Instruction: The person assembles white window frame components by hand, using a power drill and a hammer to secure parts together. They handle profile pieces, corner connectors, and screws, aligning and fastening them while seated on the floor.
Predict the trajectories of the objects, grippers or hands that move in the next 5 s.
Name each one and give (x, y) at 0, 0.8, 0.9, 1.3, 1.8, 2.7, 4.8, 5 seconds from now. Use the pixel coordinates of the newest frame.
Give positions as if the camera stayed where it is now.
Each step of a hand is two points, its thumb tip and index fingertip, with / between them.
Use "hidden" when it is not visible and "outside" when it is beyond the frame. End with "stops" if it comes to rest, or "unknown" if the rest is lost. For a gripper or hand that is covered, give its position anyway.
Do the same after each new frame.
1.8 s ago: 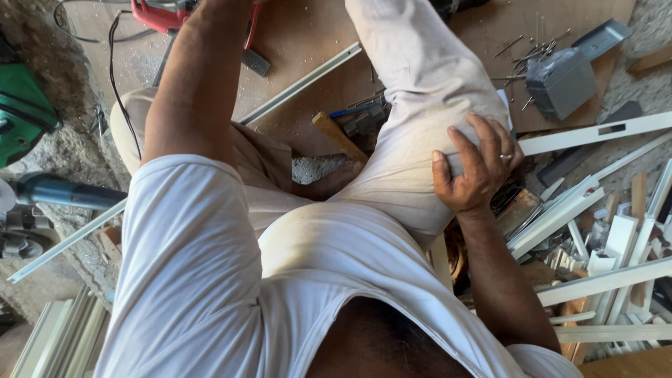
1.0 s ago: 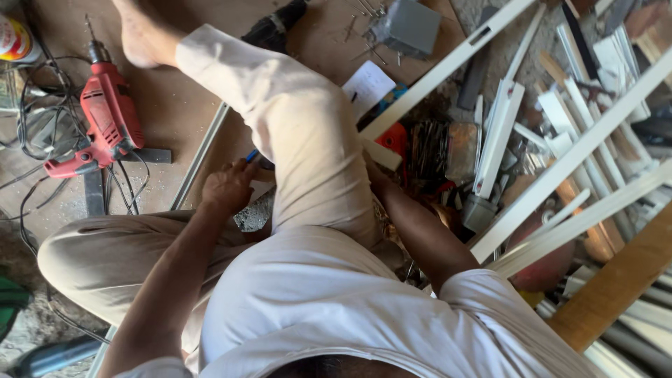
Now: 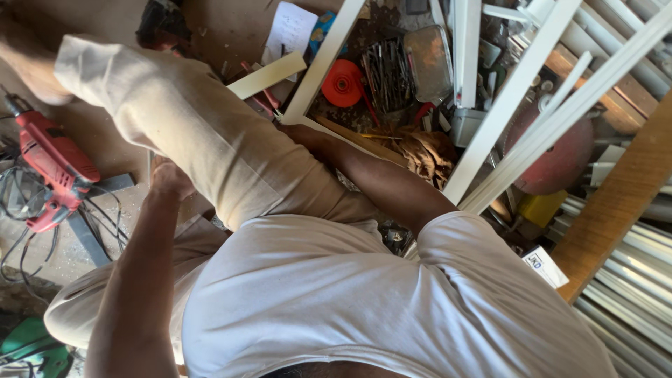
steel punch: hidden hidden hidden (401, 45) (349, 79) (298, 68) (54, 195) (28, 226)
flat wooden stick: (205, 178) (205, 178) (205, 178) (205, 178) hidden hidden (387, 64) (392, 68)
left hand: (215, 160)/(195, 130) (172, 179)/(159, 171) (170, 177)/(159, 169) (169, 162)/(160, 156) (254, 145)/(245, 110) (246, 173)/(228, 174) (63, 200)/(88, 213) (36, 234)/(57, 241)
right hand: (272, 141)/(265, 144) (381, 47)/(396, 51) (382, 49)/(397, 51) (388, 48)/(400, 47) (346, 35)/(358, 36) (292, 75)/(296, 68) (392, 85)/(409, 49) (392, 100)/(412, 81)

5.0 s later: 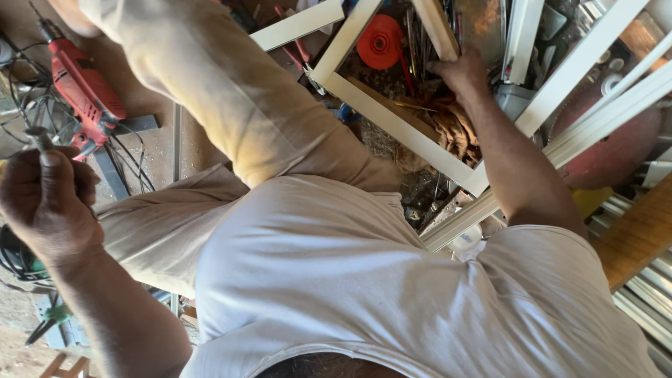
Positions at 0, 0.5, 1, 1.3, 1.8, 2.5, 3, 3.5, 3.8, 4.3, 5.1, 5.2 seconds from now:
wooden-handled hammer: (394, 109) (407, 89) (422, 66) (455, 41) outside outside outside outside (171, 12) (185, 30) (241, 49) (247, 55)
steel punch: (42, 142) (66, 147) (116, 131) (130, 86) (124, 36) (142, 27) (145, 26) (150, 19) (157, 20) (153, 25) (124, 54) (135, 50)
flat wooden stick: (436, 27) outside stops
left hand: (50, 151)/(71, 163) (73, 149)/(91, 145) (133, 126)/(131, 128) (147, 76)/(136, 82) (140, 28)/(122, 31) (158, 30)/(125, 16) (164, 35)/(126, 16) (168, 30)/(134, 11) (172, 33)/(143, 13) (168, 34)/(150, 18) (139, 49)/(127, 45) (158, 57)/(146, 55)
right hand: (429, 67)/(455, 47) (388, 91)/(395, 74) (422, 82)/(429, 76) (437, 73)/(445, 54) (303, 34)/outside (265, 32)/(262, 3) (264, 24)/outside (250, 25)/outside (178, 46)/outside (190, 58)/outside (227, 75)/(205, 22) (233, 80)/(213, 28)

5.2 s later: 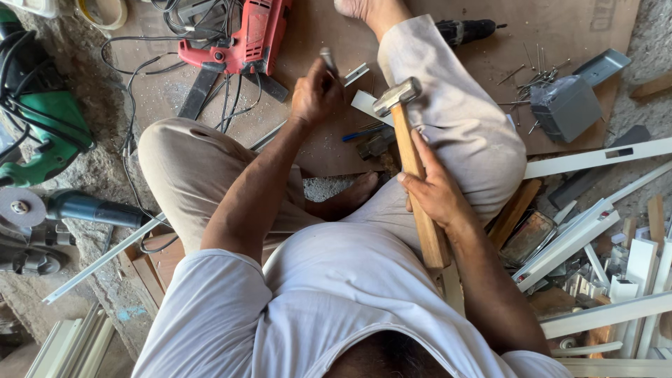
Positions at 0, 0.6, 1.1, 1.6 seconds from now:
red corded power drill: (257, 34) (257, 34) (254, 17) (310, 60)
wooden-handled hammer: (410, 158) (369, 163) (368, 160) (370, 169)
left hand: (341, 82)/(333, 71) (318, 74)/(310, 71) (287, 12)/outside (333, 73)/(292, 25)
right hand: (399, 176)/(414, 130) (362, 166)/(366, 142) (355, 155)/(365, 129) (346, 153)/(354, 115)

